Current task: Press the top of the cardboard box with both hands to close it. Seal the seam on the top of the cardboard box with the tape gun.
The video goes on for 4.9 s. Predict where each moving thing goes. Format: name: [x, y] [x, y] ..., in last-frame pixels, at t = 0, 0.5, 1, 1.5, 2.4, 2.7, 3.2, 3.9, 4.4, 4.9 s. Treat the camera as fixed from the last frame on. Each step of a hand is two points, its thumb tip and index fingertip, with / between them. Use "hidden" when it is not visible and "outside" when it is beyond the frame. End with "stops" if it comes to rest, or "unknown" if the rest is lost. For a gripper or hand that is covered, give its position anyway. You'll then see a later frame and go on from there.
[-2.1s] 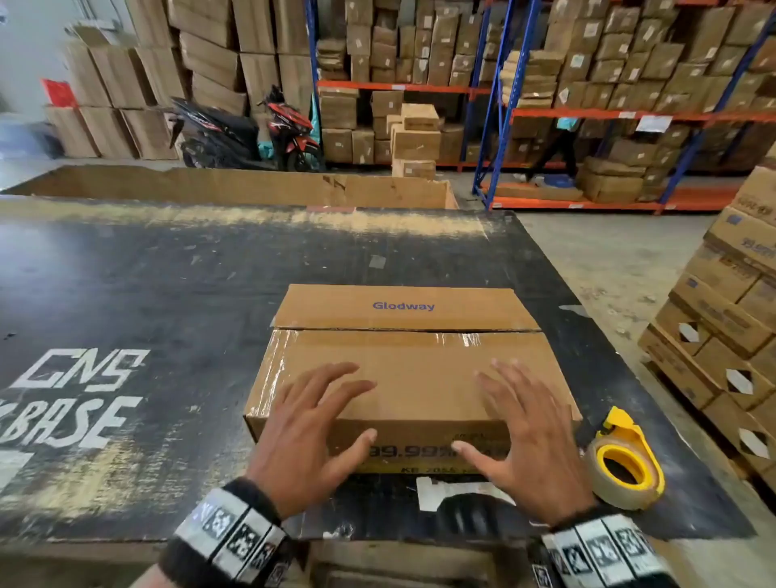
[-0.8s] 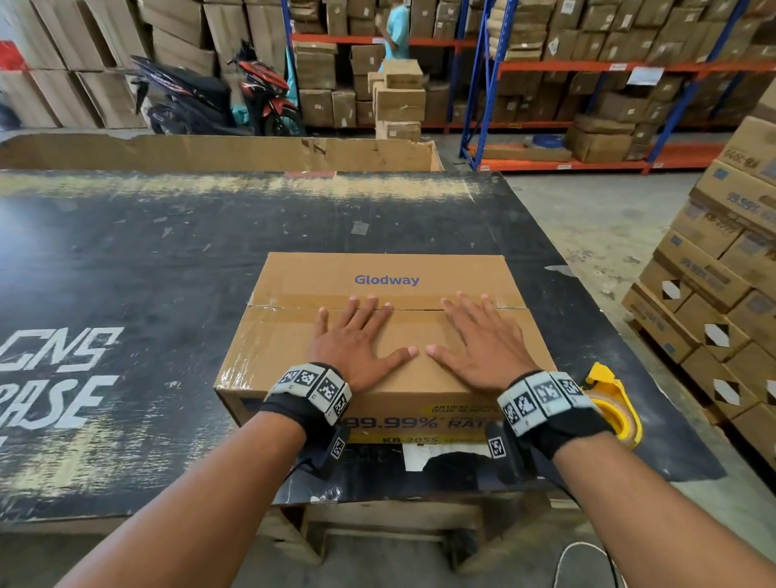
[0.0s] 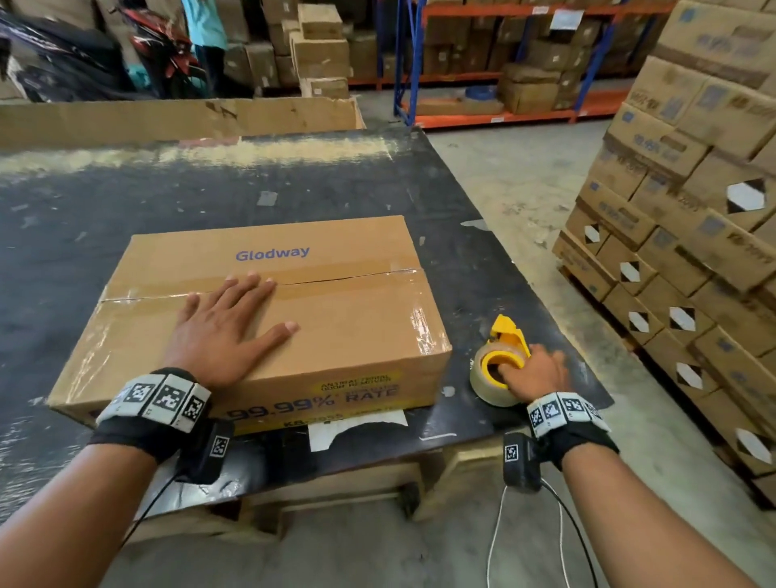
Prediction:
yellow tape gun: [500, 361] [519, 320] [369, 208] [315, 221] outside outside outside outside outside [124, 229]
left hand: [291, 320]/[272, 277] [291, 320]/[272, 274] [290, 318]/[271, 273] [169, 323]/[152, 283] [77, 300]/[72, 282] [68, 255]/[87, 251] [31, 272]/[31, 253] [93, 315]/[98, 303] [96, 302]/[95, 266] [123, 316]/[128, 269]
right hand: [501, 369]/[523, 362] [515, 320]/[532, 306] [371, 232]/[367, 188] [365, 250]/[349, 201] [154, 271]/[131, 219] [154, 271]/[124, 221] [131, 266]/[125, 220] [134, 271]/[131, 233] [135, 271]/[136, 231] [226, 262]/[214, 224]

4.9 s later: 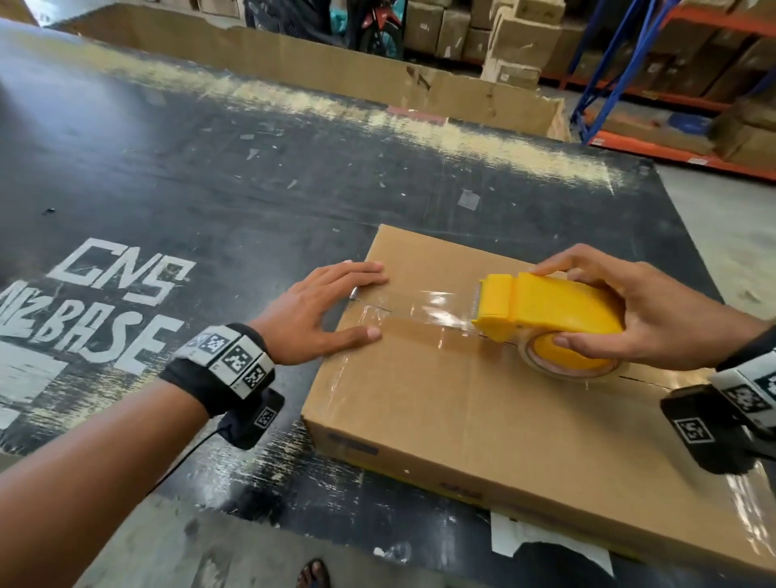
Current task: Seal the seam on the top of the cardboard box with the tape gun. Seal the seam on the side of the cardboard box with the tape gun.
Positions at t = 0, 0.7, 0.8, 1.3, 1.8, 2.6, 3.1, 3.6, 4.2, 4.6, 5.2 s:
yellow tape gun: [554, 320] outside outside outside outside outside outside outside outside outside outside
left hand: [375, 332]/[386, 275] [492, 394]/[465, 306] [562, 420]/[533, 328] [648, 444]/[587, 337] [684, 456]/[595, 340] outside outside outside/[775, 221] [688, 279]/[696, 270] [680, 284]/[685, 276] [650, 299]/[668, 296]
right hand: [555, 346]/[531, 277] outside/[772, 346] outside/[768, 344] outside outside outside outside outside outside outside outside

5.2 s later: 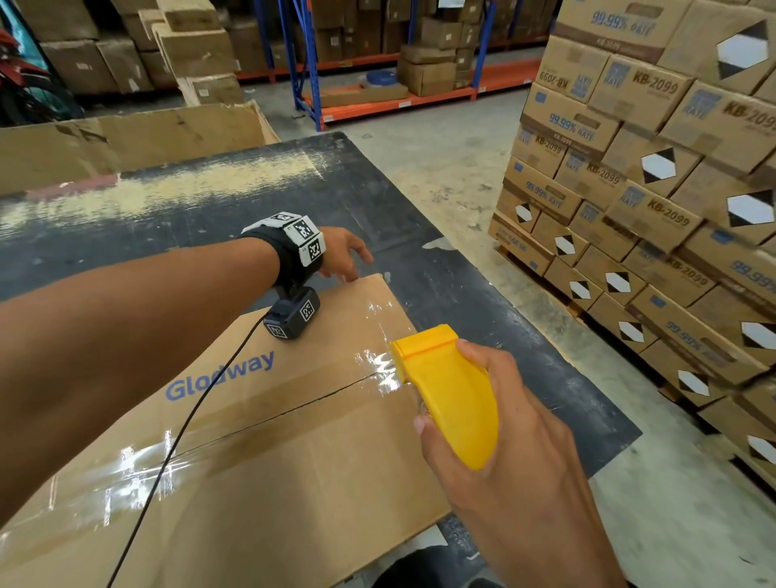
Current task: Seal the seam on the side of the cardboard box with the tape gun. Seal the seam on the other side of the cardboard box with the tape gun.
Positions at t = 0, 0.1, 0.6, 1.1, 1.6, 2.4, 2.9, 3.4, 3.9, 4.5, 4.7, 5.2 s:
yellow tape gun: [449, 393] [448, 395] [446, 396] [442, 394] [436, 397] outside outside outside outside outside outside outside
left hand: [354, 279]/[370, 265] [359, 279]/[365, 261] [371, 259]/[371, 266] [380, 380]/[396, 304] [401, 387]/[411, 309] [412, 380]/[421, 307] [508, 513]/[528, 423] outside/[582, 561] outside/[382, 547] outside outside [23, 349]/[39, 334]
right hand: [406, 428]/[462, 341] [404, 427]/[464, 340] [409, 424]/[453, 347] [413, 415]/[451, 353] [409, 409]/[446, 351] outside/[556, 571] outside outside outside unknown

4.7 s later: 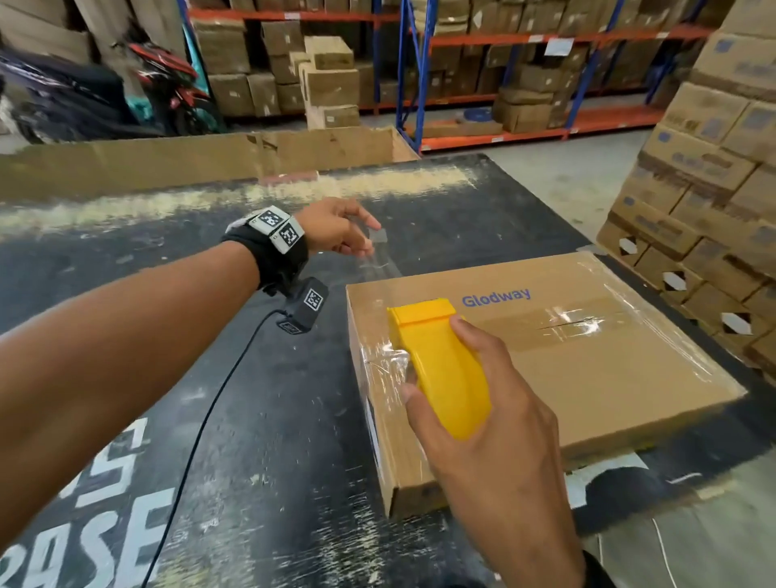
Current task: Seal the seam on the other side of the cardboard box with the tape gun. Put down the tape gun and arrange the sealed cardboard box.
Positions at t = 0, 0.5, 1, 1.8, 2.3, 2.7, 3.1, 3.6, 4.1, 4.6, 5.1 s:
yellow tape gun: [439, 367] [385, 334] [385, 340] [390, 394] outside outside outside [699, 587] [769, 428] [699, 394] [748, 393]
left hand: [362, 245]/[375, 233] [348, 266]/[361, 257] [348, 281]/[358, 272] [361, 300]/[379, 291] [363, 298]/[380, 290] [363, 297]/[379, 288] [439, 499]/[460, 430] [530, 492]/[538, 443] [767, 440]/[757, 381] [752, 426]/[738, 374] [581, 437]/[558, 392]
right hand: [401, 394]/[452, 317] [359, 349]/[397, 300] [363, 350]/[400, 303] [366, 398]/[407, 338] outside outside outside/[513, 557] outside/[710, 541] outside/[767, 412] [710, 395]/[703, 387] [728, 366]/[724, 334]

